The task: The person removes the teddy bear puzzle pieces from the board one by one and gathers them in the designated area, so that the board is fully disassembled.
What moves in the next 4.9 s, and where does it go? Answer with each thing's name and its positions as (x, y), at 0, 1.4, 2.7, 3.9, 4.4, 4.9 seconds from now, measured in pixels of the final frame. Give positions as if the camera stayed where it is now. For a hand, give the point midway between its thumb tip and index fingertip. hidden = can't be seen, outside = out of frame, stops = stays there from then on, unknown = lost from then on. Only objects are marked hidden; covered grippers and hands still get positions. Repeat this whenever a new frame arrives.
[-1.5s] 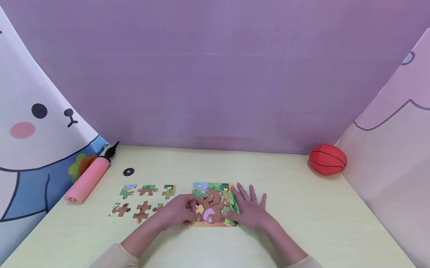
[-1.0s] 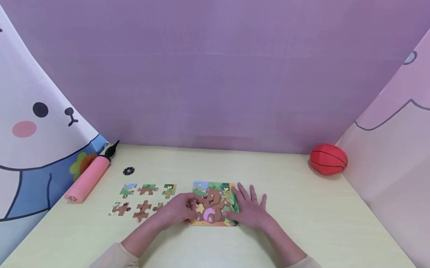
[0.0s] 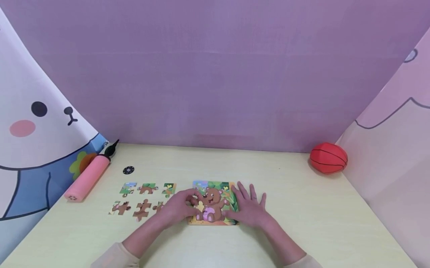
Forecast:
puzzle piece with yellow patch and bear foot: (199, 214) (173, 215) (127, 226) (109, 229) stops
left hand: (200, 209) (173, 205) (129, 215) (110, 217) (126, 210) (160, 209)

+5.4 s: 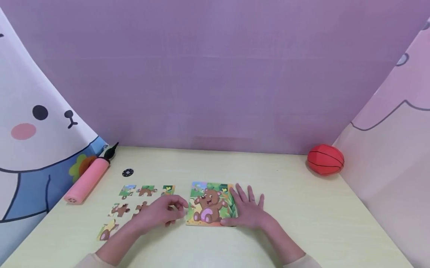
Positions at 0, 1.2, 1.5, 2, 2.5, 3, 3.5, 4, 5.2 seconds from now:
puzzle piece with pink belly and bear leg: (210, 216) (210, 216) (211, 216) (212, 215) (211, 214) (209, 213) (200, 212) (186, 215) (154, 220)
left hand: (185, 212) (208, 215) (207, 215) (207, 214) (205, 212) (202, 210) (193, 208) (179, 211) (147, 216)

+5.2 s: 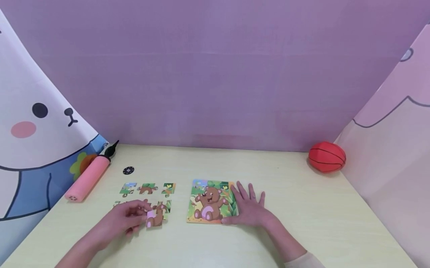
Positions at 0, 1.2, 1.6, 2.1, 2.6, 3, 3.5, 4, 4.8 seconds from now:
puzzle piece with pink belly and bear leg: (155, 218) (135, 227) stops
left hand: (148, 214) (130, 222) (129, 222) (135, 215) (155, 210) (178, 209) (197, 210) (210, 213) (220, 211)

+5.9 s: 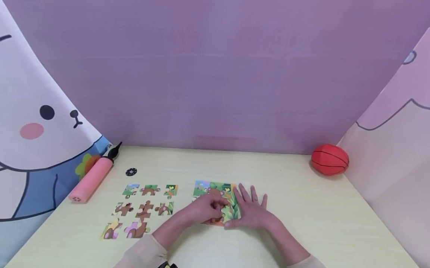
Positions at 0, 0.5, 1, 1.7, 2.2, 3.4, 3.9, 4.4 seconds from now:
puzzle piece with green leaves: (230, 214) (230, 213) (228, 213) (217, 211) (203, 212) (176, 218) (167, 223) hidden
left hand: (224, 211) (225, 209) (223, 207) (212, 206) (200, 207) (173, 214) (164, 218) unknown

